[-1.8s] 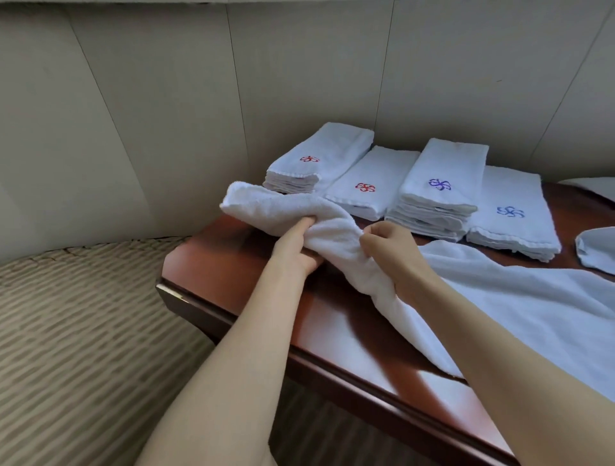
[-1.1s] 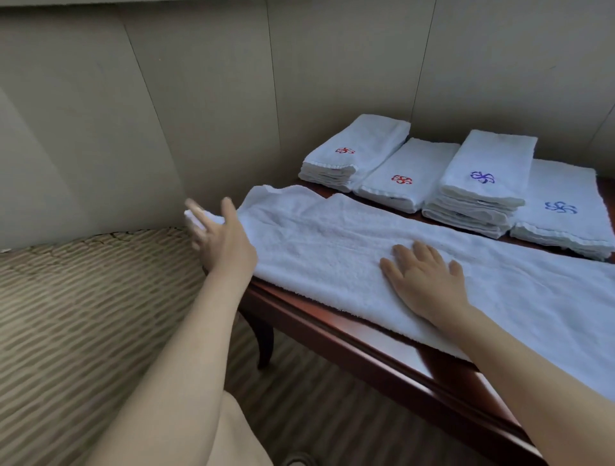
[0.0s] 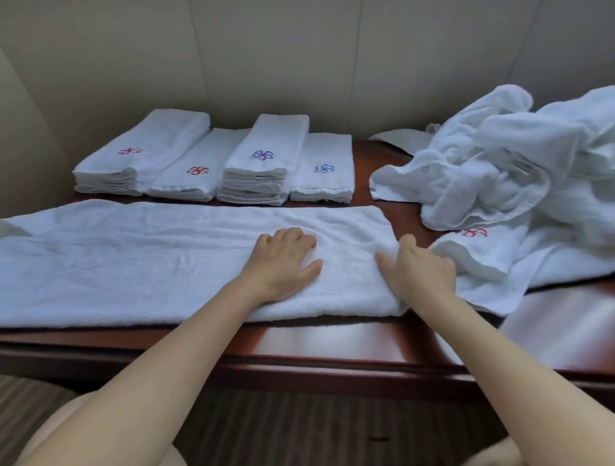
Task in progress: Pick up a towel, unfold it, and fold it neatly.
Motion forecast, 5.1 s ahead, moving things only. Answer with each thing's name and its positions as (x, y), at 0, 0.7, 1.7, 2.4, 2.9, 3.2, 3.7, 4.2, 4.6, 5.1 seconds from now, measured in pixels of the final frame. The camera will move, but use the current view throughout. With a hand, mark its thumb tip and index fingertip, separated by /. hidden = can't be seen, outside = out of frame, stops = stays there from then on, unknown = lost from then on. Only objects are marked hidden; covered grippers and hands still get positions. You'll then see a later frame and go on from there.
white towel with red flower emblem: (187, 264) (234, 268) (242, 266) (250, 257) (215, 255) (220, 255) (265, 254) (282, 256) (262, 259) (234, 251)
left hand: (322, 261)/(316, 245) (370, 264)/(359, 247) (393, 262)/(405, 242) (57, 270)/(60, 257) outside outside (115, 245)/(124, 231) (145, 244)/(145, 247) (4, 254)/outside outside
right hand: (385, 247)/(404, 252) (434, 238)/(425, 242) (423, 266)/(417, 266) (116, 263)/(118, 261) (55, 271)/(79, 261) (70, 244)/(91, 245) (155, 245)/(186, 255) (201, 245)/(217, 243) (118, 248)/(133, 246) (104, 230)/(100, 223)

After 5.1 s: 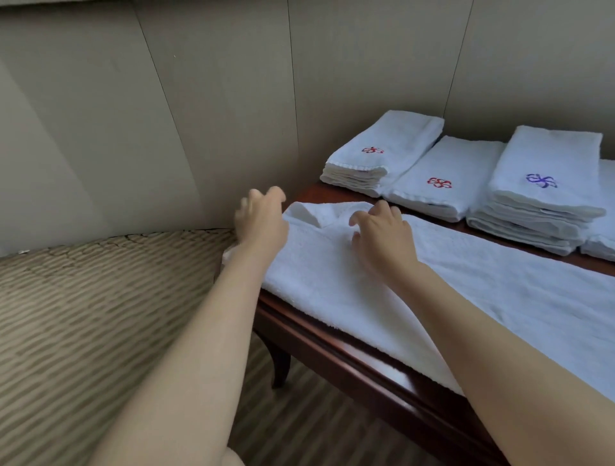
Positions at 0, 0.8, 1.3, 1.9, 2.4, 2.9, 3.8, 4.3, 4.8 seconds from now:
white towel with red flower emblem: (504, 303) (504, 298) (536, 323) (519, 348) (510, 301) (602, 324) (507, 313) (487, 308) (497, 313)
left hand: (269, 216)/(277, 203) (305, 193)/(310, 211) (242, 224)/(247, 216) (231, 255)/(240, 239) (234, 239)/(244, 220) (404, 242)/(394, 219) (510, 291)/(509, 269) outside outside
right hand: (360, 230)/(354, 220) (335, 222)/(310, 209) (414, 253)/(401, 236) (400, 323)/(400, 322) (403, 285)/(409, 279) (486, 287)/(480, 266) outside outside outside

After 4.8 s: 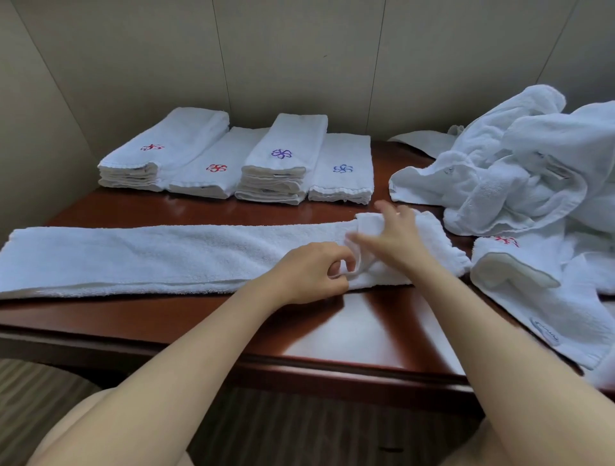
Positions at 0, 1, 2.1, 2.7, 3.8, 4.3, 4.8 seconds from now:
left hand: (344, 277)/(351, 269) (351, 280)/(359, 282) (378, 273)/(382, 258) (384, 275)/(389, 242) (375, 276)/(376, 262) (407, 227)/(401, 240) (420, 230)/(415, 243)
right hand: (351, 228)/(380, 203) (415, 181)/(422, 205) (427, 223)/(437, 228) (430, 205)/(438, 216) (461, 217)/(464, 226) (481, 220)/(472, 216) (436, 233)/(439, 241)

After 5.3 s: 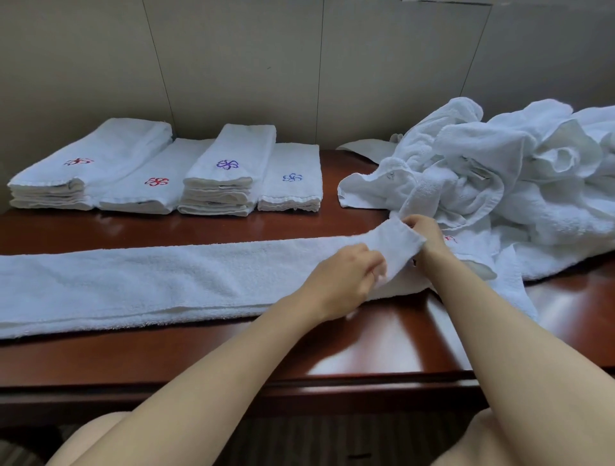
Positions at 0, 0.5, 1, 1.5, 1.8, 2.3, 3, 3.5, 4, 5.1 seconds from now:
white towel with red flower emblem: (183, 283) (180, 284) (187, 279) (168, 284) (158, 292) (179, 280) (147, 283) (167, 258) (326, 262) (262, 255)
left hand: (382, 267)/(379, 276) (336, 282)/(343, 269) (183, 307)/(194, 283) (132, 291)/(145, 279) (124, 276)/(131, 296) outside outside (117, 191)/(118, 158) (249, 240)/(252, 221) (233, 271)/(221, 225)
right hand: (398, 234)/(393, 233) (378, 255)/(372, 249) (212, 290)/(207, 264) (197, 282)/(179, 264) (165, 274)/(171, 284) (80, 282)/(75, 267) outside (173, 196)/(157, 192) (389, 232)/(389, 239) (289, 141)/(287, 133)

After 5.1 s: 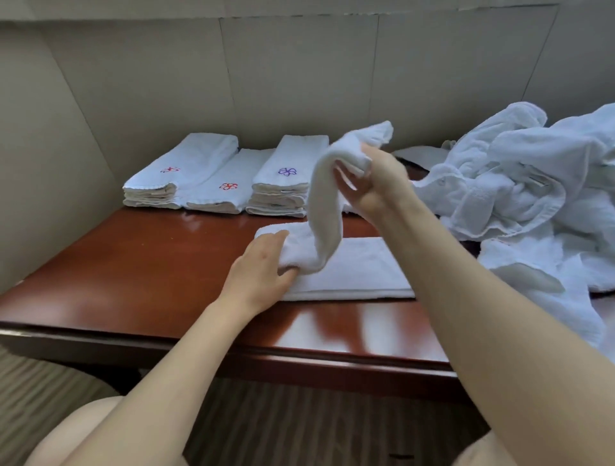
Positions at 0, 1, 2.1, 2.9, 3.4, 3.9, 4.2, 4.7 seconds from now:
white towel with red flower emblem: (322, 250) (205, 248) (276, 267) (270, 267) (252, 267) (260, 269) (268, 268) (260, 265)
left hand: (296, 263)/(287, 223) (206, 261)/(166, 246) (49, 271)/(40, 251) (191, 286)/(200, 274) (180, 289)/(188, 289) (150, 271)/(149, 254) (97, 269)/(79, 259) (54, 263)/(3, 254)
right hand: (350, 152)/(348, 146) (125, 145)/(123, 139) (197, 278)/(201, 276) (221, 284)/(211, 265) (233, 293)/(230, 284) (216, 264)/(220, 268) (151, 252)/(156, 236) (130, 233)/(142, 231)

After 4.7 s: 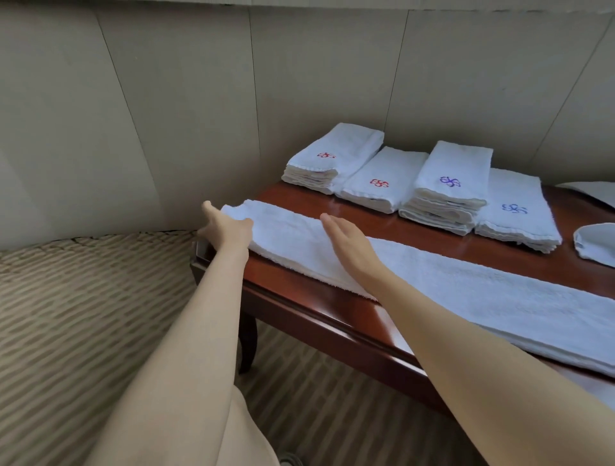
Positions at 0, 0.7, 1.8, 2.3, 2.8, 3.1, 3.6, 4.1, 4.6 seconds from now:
white towel with red flower emblem: (432, 279) (431, 265) (534, 305) (544, 309) (517, 304) (520, 304) (584, 307) (512, 108) (405, 72)
left hand: (245, 222)/(211, 204) (397, 230)/(405, 181) (407, 271)/(420, 252) (403, 274)/(418, 259) (383, 271)/(392, 268) (385, 267)/(411, 232) (463, 215)/(469, 194) (520, 16)/(407, 14) (365, 157)/(370, 159)
right hand: (324, 214)/(322, 213) (463, 177)/(459, 167) outside outside outside outside (444, 288)/(480, 217) outside outside

